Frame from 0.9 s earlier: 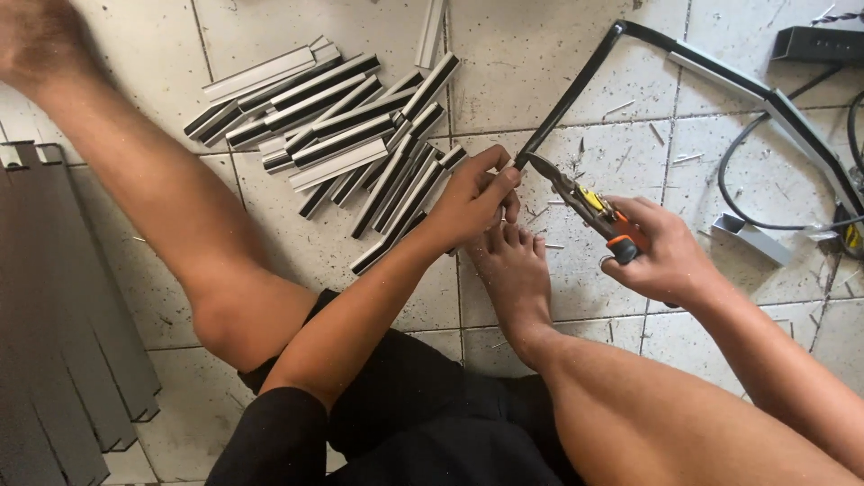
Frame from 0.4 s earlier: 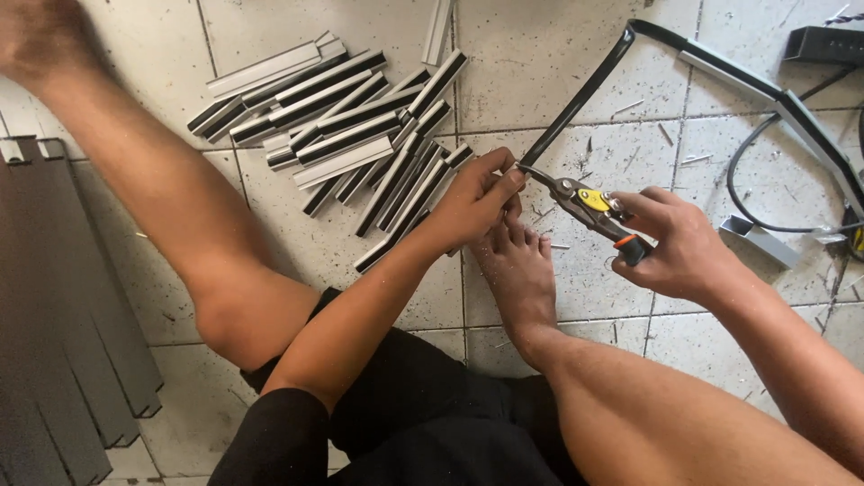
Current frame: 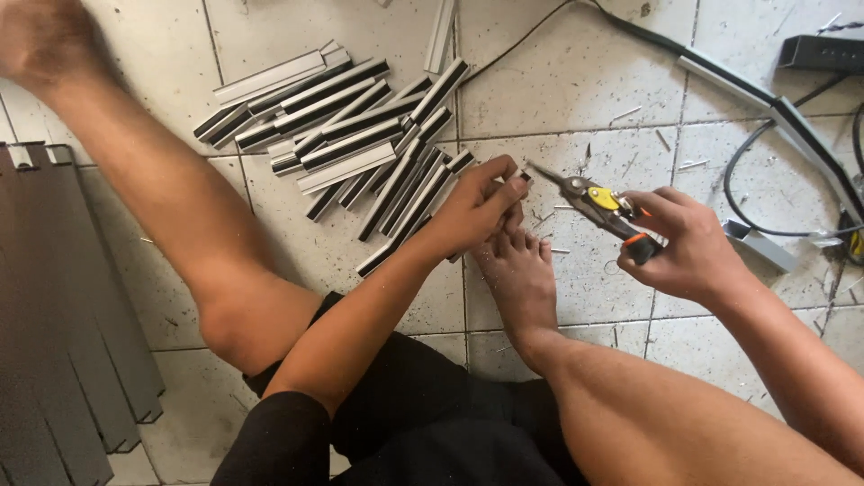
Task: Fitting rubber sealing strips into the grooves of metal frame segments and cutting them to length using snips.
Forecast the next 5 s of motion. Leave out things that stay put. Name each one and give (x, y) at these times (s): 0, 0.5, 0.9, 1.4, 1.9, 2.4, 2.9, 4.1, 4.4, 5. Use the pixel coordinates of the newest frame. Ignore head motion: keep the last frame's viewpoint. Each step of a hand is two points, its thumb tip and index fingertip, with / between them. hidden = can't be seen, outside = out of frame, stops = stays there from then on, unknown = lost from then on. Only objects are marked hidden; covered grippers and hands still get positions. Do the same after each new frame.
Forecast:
orange-handled snips: (597, 205) (612, 220) (599, 216) stops
long black rubber strip: (614, 19) (614, 19) (647, 30) (617, 216) (532, 171) (522, 166) (502, 155) (589, 104) (560, 90) (561, 93)
short metal frame segment: (514, 186) (450, 175) (449, 171) (442, 180) stops
short metal frame segment: (726, 81) (726, 81) (727, 79) (620, 219) (589, 229) (580, 231) (564, 224) (529, 185) (516, 173) (512, 170)
left hand: (524, 188)/(513, 196) (455, 144)/(467, 133) (436, 142)/(449, 131) (606, 249)/(619, 183) (570, 240)/(541, 243) (558, 238)/(549, 253) (540, 228)/(529, 253) (523, 200)/(537, 210) (514, 187)/(525, 200) (508, 183)/(519, 199)
right hand: (632, 255)/(623, 200) (633, 238)/(656, 169) (758, 123)/(781, 95) (630, 250)/(606, 214) (610, 247)/(599, 239) (595, 236)/(594, 238) (621, 215)/(625, 219) (610, 74)/(599, 84) (547, 134)/(545, 134) (532, 136)/(541, 130)

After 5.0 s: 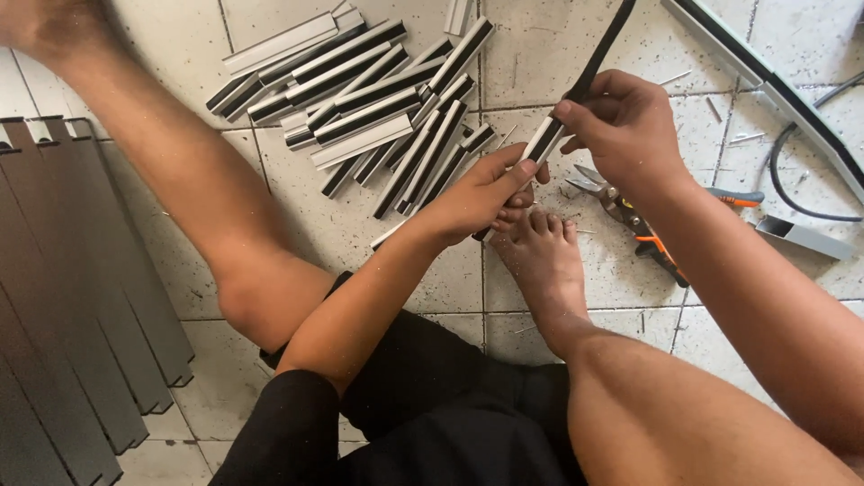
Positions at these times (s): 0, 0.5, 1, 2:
orange-handled snips: (626, 208) (626, 208) (626, 208) (644, 197)
long black rubber strip: (597, 61) (592, 64) (591, 67) (553, 100)
short metal frame segment: (536, 151) (536, 147) (537, 148) (514, 163)
left hand: (532, 165)/(544, 182) (532, 162)/(543, 180) (532, 162)/(544, 181) (523, 166)/(527, 174)
right hand: (562, 111)/(572, 104) (565, 104)/(573, 103) (567, 104)/(577, 101) (672, 256)/(688, 196)

